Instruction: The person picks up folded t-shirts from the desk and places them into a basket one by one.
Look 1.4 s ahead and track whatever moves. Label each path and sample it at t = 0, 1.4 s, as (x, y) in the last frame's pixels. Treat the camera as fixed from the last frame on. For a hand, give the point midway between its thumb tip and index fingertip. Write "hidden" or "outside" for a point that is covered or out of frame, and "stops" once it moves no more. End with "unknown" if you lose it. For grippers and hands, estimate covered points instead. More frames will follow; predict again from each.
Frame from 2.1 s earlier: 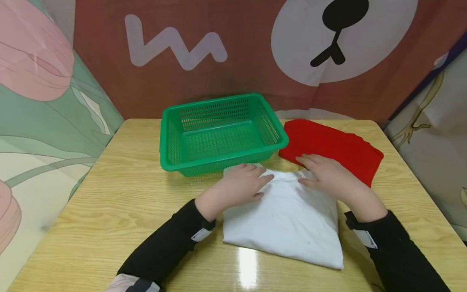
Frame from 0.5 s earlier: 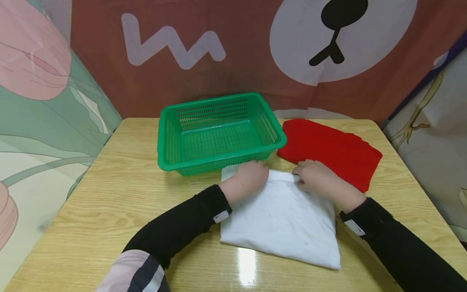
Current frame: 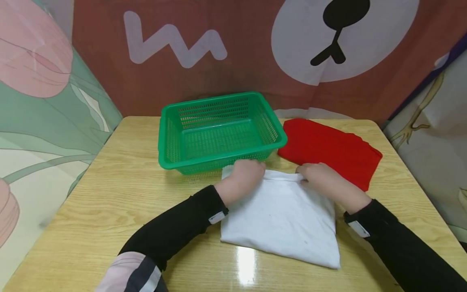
left hand: (259, 173) (244, 173)
right hand: (302, 184) (310, 173)

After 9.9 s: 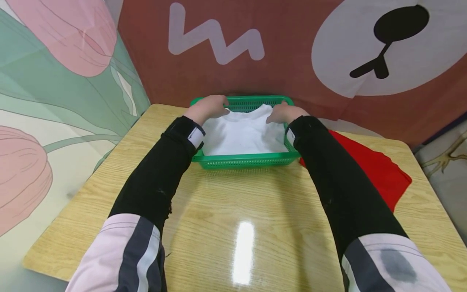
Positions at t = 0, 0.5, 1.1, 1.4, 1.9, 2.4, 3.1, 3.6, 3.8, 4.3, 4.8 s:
red folded t-shirt: (364, 163) (364, 163) (364, 163) (364, 163) (364, 163) (364, 163) (381, 165) (383, 174) (385, 184) (386, 199) (389, 213)
left hand: (231, 110) (235, 111) (263, 130) (284, 145) (317, 180) (324, 187) (322, 184) (323, 183) (323, 188) (323, 202) (322, 217)
right hand: (272, 116) (268, 113) (294, 134) (322, 153) (350, 178) (363, 189) (363, 192) (364, 202) (366, 210) (365, 222) (365, 234)

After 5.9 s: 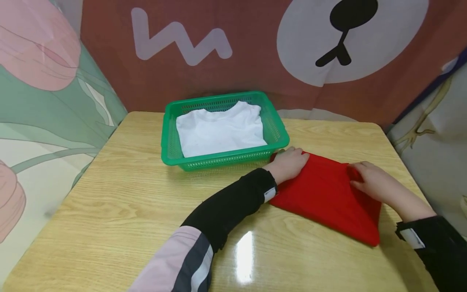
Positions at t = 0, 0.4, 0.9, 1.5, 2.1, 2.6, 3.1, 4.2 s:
red folded t-shirt: (329, 195) (329, 195) (329, 196) (330, 196) (331, 198) (330, 200) (324, 207) (288, 163)
left hand: (306, 162) (307, 165) (309, 158) (305, 164) (307, 168) (311, 170) (305, 176) (262, 140)
right hand: (353, 176) (352, 171) (351, 170) (355, 173) (357, 173) (365, 170) (364, 169) (343, 139)

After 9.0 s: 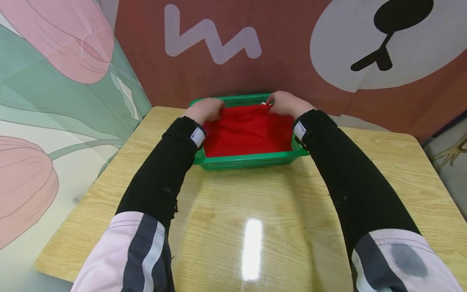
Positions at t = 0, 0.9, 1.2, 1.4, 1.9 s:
left hand: (224, 113) (217, 116) (215, 123) (216, 120) (218, 120)
right hand: (270, 109) (272, 112) (274, 118) stops

